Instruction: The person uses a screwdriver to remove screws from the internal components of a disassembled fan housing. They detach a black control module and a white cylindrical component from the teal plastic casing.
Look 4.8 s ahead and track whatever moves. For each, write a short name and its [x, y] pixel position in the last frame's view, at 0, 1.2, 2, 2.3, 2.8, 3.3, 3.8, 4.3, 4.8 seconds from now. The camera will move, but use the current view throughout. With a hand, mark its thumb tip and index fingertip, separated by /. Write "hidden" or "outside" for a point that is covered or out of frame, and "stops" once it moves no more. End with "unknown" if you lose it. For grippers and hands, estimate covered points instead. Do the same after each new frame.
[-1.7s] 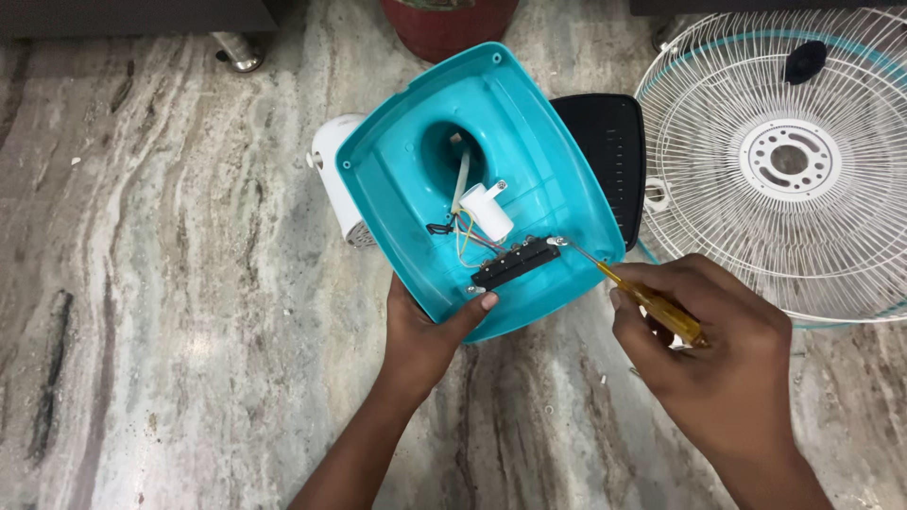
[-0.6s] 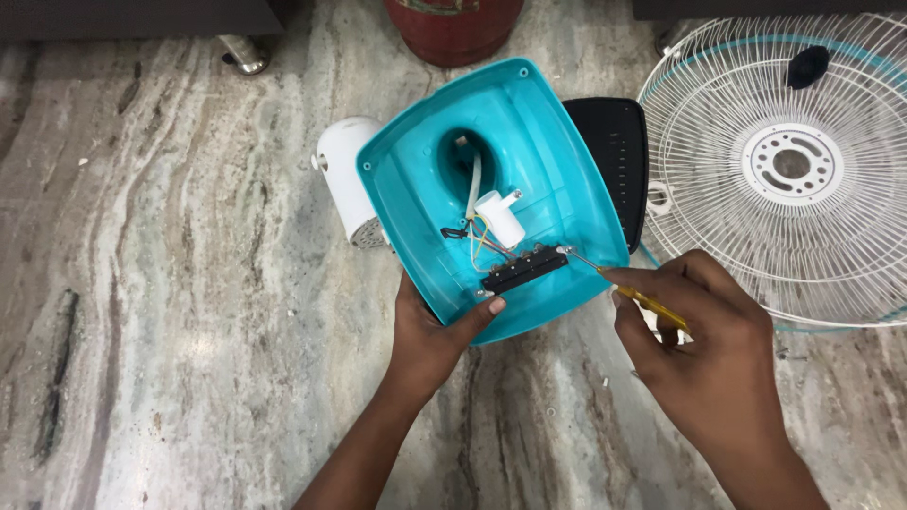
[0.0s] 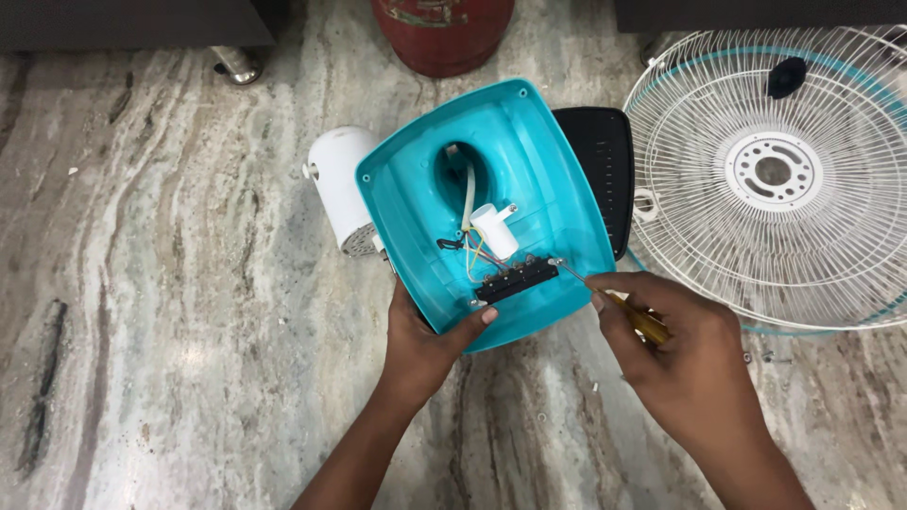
teal fan housing with white motor: [483, 214] [483, 216] [490, 224] [489, 221] [495, 226] [502, 226] [496, 224] [504, 228] [505, 231]
yellow-handled screwdriver: [619, 305] [609, 309] [594, 312] [592, 308] [588, 310] [593, 316] [588, 308] stops
small metal screw: [554, 262] [552, 269] [547, 274] [548, 272] [547, 280] stops
left hand: [490, 310]/[448, 254] [490, 310]/[446, 250] [490, 316]/[432, 239] [492, 316]/[435, 241] [490, 319]/[437, 238] [489, 320]/[444, 245] [490, 319]/[455, 255] stops
right hand: [603, 309]/[595, 282] [599, 315]/[593, 299] [585, 318]/[579, 290] [583, 315]/[578, 284] [587, 323]/[578, 292] [580, 320]/[578, 305] [594, 317]/[578, 287] [586, 320]/[580, 315] [587, 318]/[575, 300]

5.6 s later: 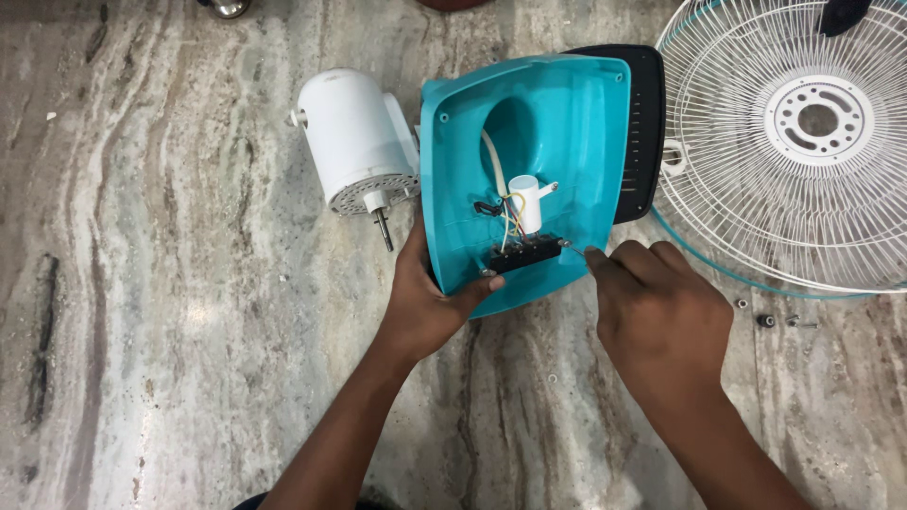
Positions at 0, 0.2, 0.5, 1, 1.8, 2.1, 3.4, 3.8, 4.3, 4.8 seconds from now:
teal fan housing with white motor: [522, 180] [511, 174] [519, 175] [515, 173] [508, 167] [517, 175] [512, 175] [508, 172] [509, 173] [516, 175]
yellow-handled screwdriver: [592, 259] [595, 257] [608, 273] [599, 269] [603, 269] [591, 267] stops
left hand: [501, 279]/[460, 194] [495, 277]/[457, 201] [498, 279]/[456, 200] [493, 272]/[449, 191] [490, 266]/[472, 231] stops
right hand: [604, 272]/[588, 253] [596, 265]/[594, 258] [611, 289]/[603, 271] [591, 271]/[579, 270] [592, 276]/[585, 258] [599, 280]/[592, 256] [595, 276]/[590, 253] [603, 267]/[599, 256] [596, 272]/[598, 259] [596, 276]/[593, 265]

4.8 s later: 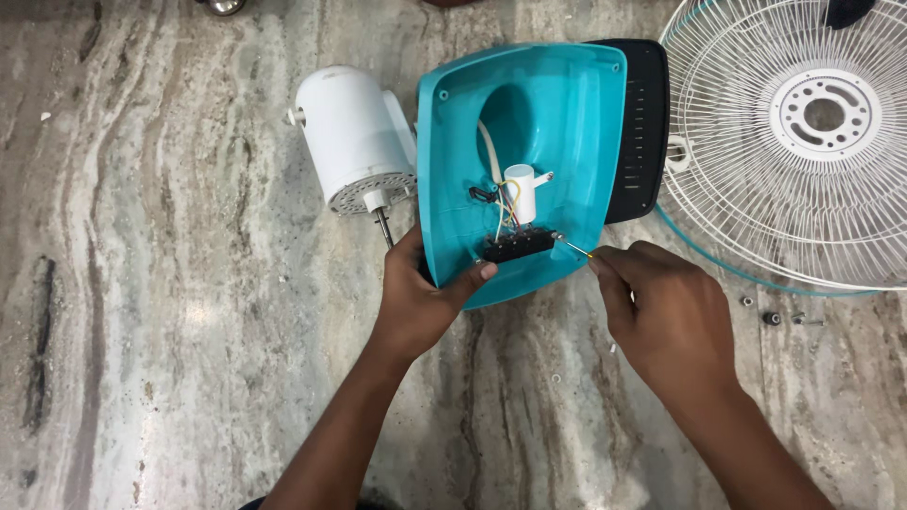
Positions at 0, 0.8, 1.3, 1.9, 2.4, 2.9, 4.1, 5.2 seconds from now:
right hand: [600, 273]/[597, 261] [607, 275]/[595, 253] [588, 280]/[590, 252] [595, 274]/[591, 251] [596, 278]/[594, 250] [608, 270]/[594, 251] [600, 265]/[589, 244] [597, 272]/[584, 255]

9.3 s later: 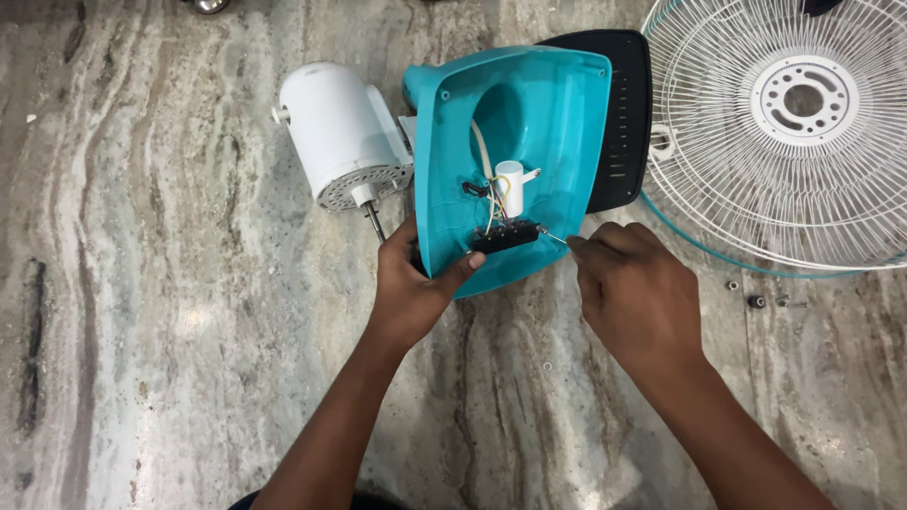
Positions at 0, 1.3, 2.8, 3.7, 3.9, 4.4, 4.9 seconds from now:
teal fan housing with white motor: [509, 164] [513, 166] [517, 168] [521, 168] [518, 173] [501, 164] [477, 147]
yellow-handled screwdriver: [574, 248] [585, 259] [586, 246] [599, 235] [635, 212] [785, 255] [677, 260]
small metal screw: [541, 229] [541, 231] [542, 237] [556, 232] [592, 225] [742, 281] [660, 270]
left hand: [481, 256]/[463, 220] [484, 255]/[466, 219] [489, 258]/[473, 219] [485, 257]/[470, 217] [482, 255]/[469, 214] [474, 241]/[454, 207] [467, 229]/[442, 194]
right hand: [582, 262]/[570, 243] [581, 267]/[569, 246] [557, 247]/[568, 235] [568, 240]/[577, 229] [590, 224]/[601, 213] [722, 274]/[724, 265] [636, 265]/[644, 259]

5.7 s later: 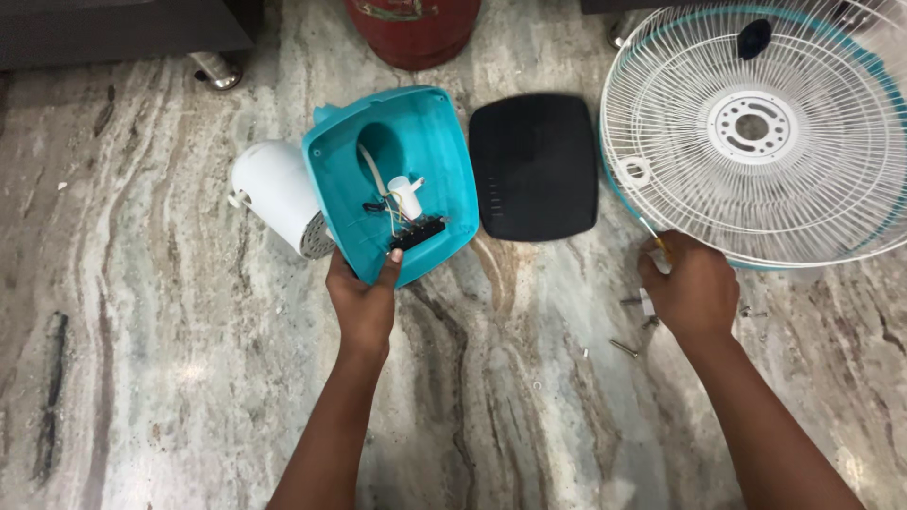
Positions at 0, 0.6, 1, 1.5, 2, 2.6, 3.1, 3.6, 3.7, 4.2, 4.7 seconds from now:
teal fan housing with white motor: [391, 183] [396, 178] [402, 182] [397, 179] [398, 181] [402, 186] [419, 184] [432, 183] stops
yellow-handled screwdriver: [660, 244] [638, 250] [596, 227] [571, 219] [588, 214] [575, 281] [527, 283] [495, 301] [495, 302] [485, 308] [482, 309]
left hand: [398, 253]/[368, 226] [405, 250]/[378, 223] [408, 248]/[383, 221] [406, 250]/[381, 225] [406, 251]/[382, 226] [392, 249]/[378, 223] [406, 271]/[392, 227] [425, 278]/[407, 238] [428, 278]/[410, 239] [430, 279]/[407, 235] [426, 283]/[413, 242]
right hand: [644, 260]/[656, 245] [610, 257]/[619, 247] [575, 233]/[582, 224] [561, 227]/[565, 218] [569, 226]/[579, 212] [585, 291]/[559, 263] [536, 309]/[526, 270] [489, 310]/[481, 286] [486, 316]/[481, 288] [477, 316]/[471, 287] [474, 314]/[469, 287]

